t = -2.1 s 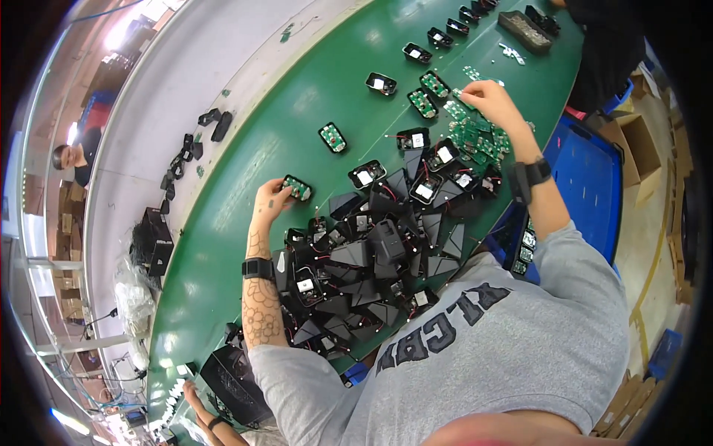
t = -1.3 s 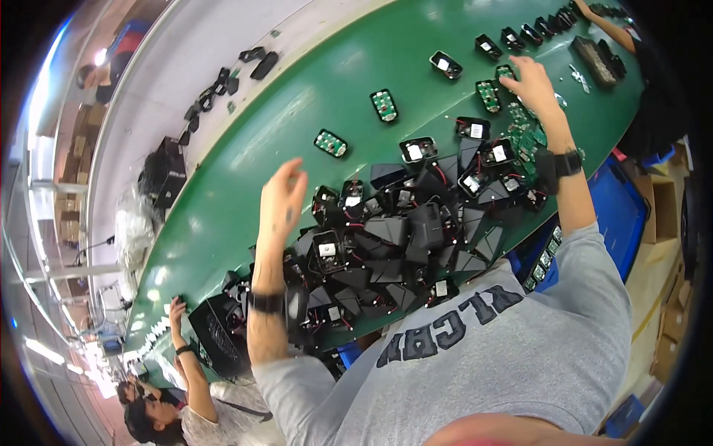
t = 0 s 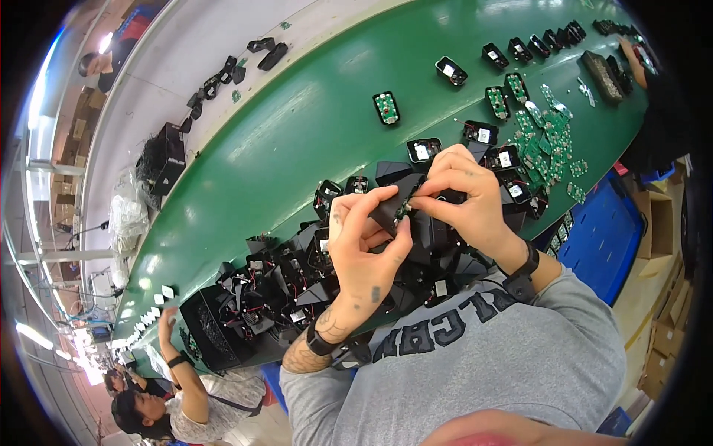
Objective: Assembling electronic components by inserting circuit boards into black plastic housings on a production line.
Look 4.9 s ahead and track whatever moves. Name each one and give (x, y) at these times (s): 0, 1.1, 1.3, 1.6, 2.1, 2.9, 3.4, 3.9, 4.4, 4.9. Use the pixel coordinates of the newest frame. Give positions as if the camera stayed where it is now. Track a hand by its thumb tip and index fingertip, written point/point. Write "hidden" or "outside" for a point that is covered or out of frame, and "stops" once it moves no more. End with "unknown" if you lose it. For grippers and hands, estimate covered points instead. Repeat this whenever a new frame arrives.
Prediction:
black housing with fitted green circuit board: (397, 204) (312, 161) (297, 172) stops
black plastic housing with wires: (451, 71) (451, 71) (454, 72) (396, 178) (426, 241) (412, 212) (393, 208) (406, 192) (419, 214) (416, 224)
green circuit board: hidden hidden hidden hidden hidden (472, 172) (440, 189) (414, 199) (421, 217) (416, 223)
left hand: (403, 220)/(389, 187) (303, 164)/(295, 149) (323, 159)/(309, 138) (368, 213)/(346, 178) (410, 255)/(399, 218) (387, 210)/(383, 191) (408, 209)/(372, 201) (409, 206)/(385, 179) (413, 222)/(404, 187) (416, 229)/(403, 188)
right hand: (420, 205)/(426, 194) (458, 84)/(465, 65) (443, 91)/(451, 78) (400, 203)/(384, 162) (483, 183)/(478, 180) (475, 187)/(481, 166) (447, 197)/(448, 189) (443, 209)/(431, 196) (432, 219)/(418, 189) (436, 232)/(427, 218)

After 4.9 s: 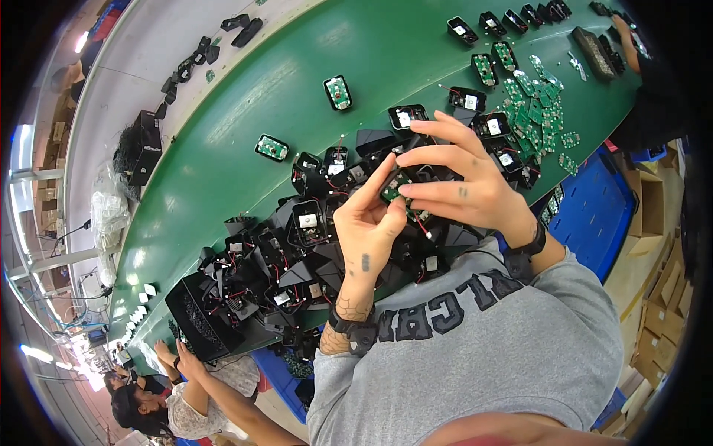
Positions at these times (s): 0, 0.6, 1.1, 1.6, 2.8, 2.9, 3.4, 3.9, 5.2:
black plastic housing with wires: (401, 193) (392, 183) (400, 177) (397, 182) (397, 173) (403, 173) (377, 150) (387, 139) (328, 95)
green circuit board: (401, 193) (392, 182) (400, 179) (398, 185) (400, 168) (407, 167) (386, 147) (385, 135) (328, 94)
left hand: (401, 200)/(386, 156) (383, 181)/(375, 155) (402, 188)/(381, 160) (404, 195)/(381, 155) (384, 176)/(391, 160) (389, 177)/(397, 164) (390, 164)/(365, 130) (390, 139)/(388, 132) (412, 39)/(393, 44)
right hand: (424, 203)/(413, 187) (419, 202)/(409, 192) (425, 189)/(423, 186) (430, 190)/(430, 188) (422, 184)/(402, 175) (420, 180)/(402, 172) (406, 157)/(406, 150) (413, 170)/(416, 161) (535, 92)/(539, 85)

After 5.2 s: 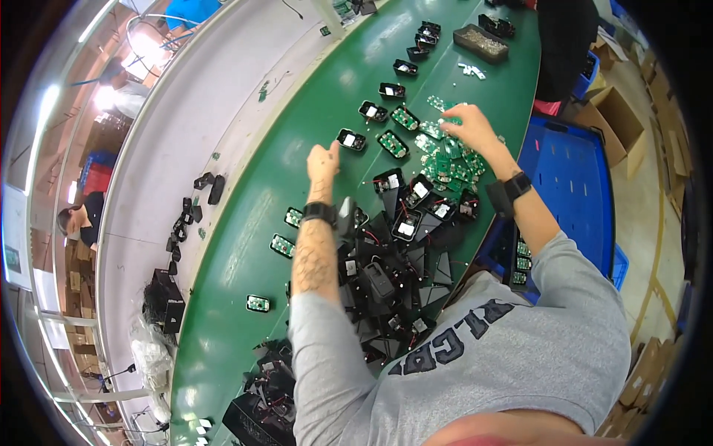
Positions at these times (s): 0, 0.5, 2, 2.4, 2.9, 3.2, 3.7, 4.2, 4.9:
black plastic housing with wires: (351, 139) (325, 189) (317, 277) (325, 277) (333, 275) (338, 268) (330, 273) (332, 289) (339, 296)
green circuit board: hidden (425, 130) (356, 247) (361, 247) (361, 251) (347, 264) (333, 272) (338, 287) (345, 294)
left hand: (333, 148)/(324, 159) (315, 184)/(324, 184) (347, 283)/(307, 273) (357, 277)/(318, 266) (365, 276)/(325, 263) (359, 276)/(326, 256) (344, 280)/(317, 255) (333, 292)/(316, 260) (341, 298)/(324, 266)
right hand: (442, 130)/(444, 120) (434, 129)/(429, 121) (364, 241)/(346, 239) (366, 245)/(346, 240) (369, 256)/(351, 241) (364, 269)/(347, 253) (363, 276)/(341, 269) (364, 288)/(354, 303) (361, 303)/(370, 307)

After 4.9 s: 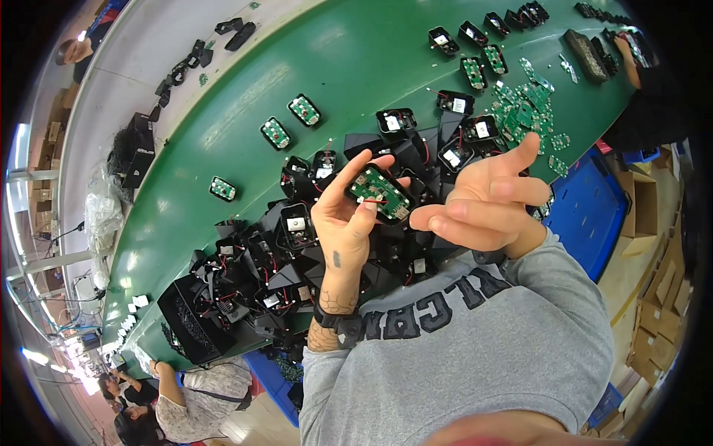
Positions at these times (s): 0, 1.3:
right hand: (409, 215)/(427, 226) (399, 193)/(383, 155)

